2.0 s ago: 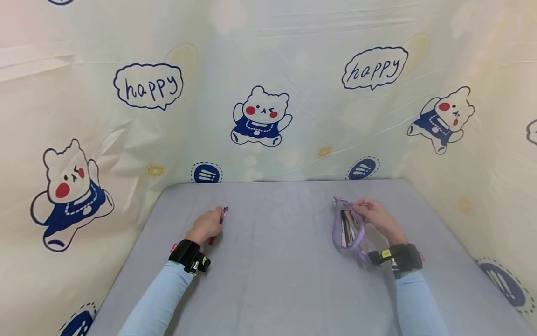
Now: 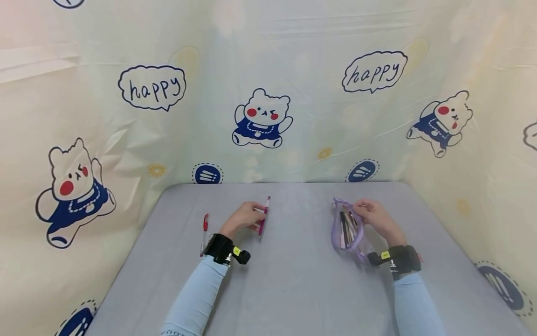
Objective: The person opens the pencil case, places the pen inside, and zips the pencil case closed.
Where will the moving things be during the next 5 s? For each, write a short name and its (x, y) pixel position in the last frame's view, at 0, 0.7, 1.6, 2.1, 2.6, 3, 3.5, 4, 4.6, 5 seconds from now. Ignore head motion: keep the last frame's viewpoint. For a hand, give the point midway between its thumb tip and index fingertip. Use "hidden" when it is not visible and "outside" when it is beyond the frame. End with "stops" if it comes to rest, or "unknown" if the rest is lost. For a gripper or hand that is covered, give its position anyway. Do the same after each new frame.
magenta pen: (264, 216) (295, 221) (324, 226) (333, 228) (344, 230) stops
left hand: (258, 213) (289, 220) (317, 224) (326, 224) (333, 220) (330, 220) (321, 218) (304, 215) (279, 210) (260, 209)

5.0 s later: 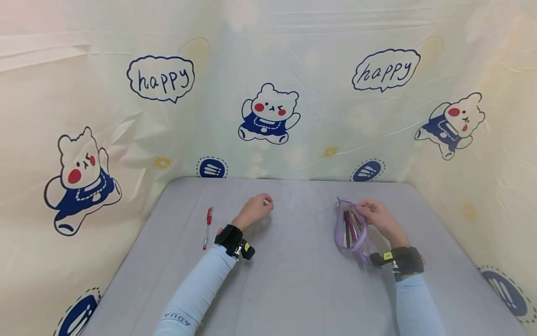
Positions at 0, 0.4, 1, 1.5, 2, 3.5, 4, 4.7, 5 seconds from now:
clear pen with red cap: (207, 228) (207, 228) (207, 228) (207, 228) (210, 228) (227, 218) (244, 212) (274, 215) (284, 216)
left hand: (265, 205) (251, 201) (221, 206) (205, 214) (202, 221) (219, 214) (236, 208) (266, 211) (277, 212)

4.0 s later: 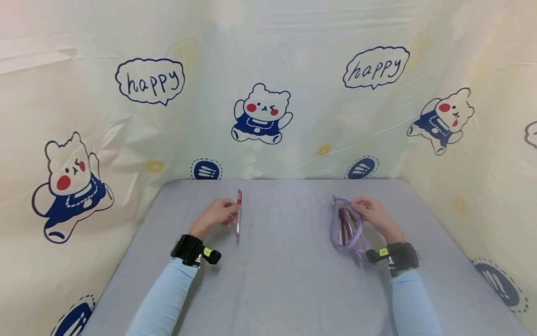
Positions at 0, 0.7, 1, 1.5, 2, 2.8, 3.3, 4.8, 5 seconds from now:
clear pen with red cap: (238, 213) (268, 215) (279, 216) (303, 217) (318, 222) (335, 223) (340, 225) stops
left hand: (231, 209) (261, 211) (272, 211) (296, 213) (311, 218) (329, 220) (333, 219) (324, 207) (325, 205)

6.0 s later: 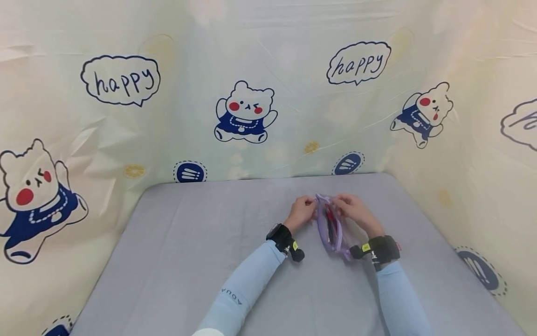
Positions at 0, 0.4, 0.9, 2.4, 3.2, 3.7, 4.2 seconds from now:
purple translucent pencil case: (332, 228) (332, 229) (333, 228) (331, 231) (330, 231) (326, 229) (321, 224)
left hand: (309, 203) (309, 203) (308, 204) (310, 212) (312, 223) (311, 232) (308, 244)
right hand: (325, 204) (318, 199) (312, 193) (312, 196) (308, 196) (305, 194) (299, 189)

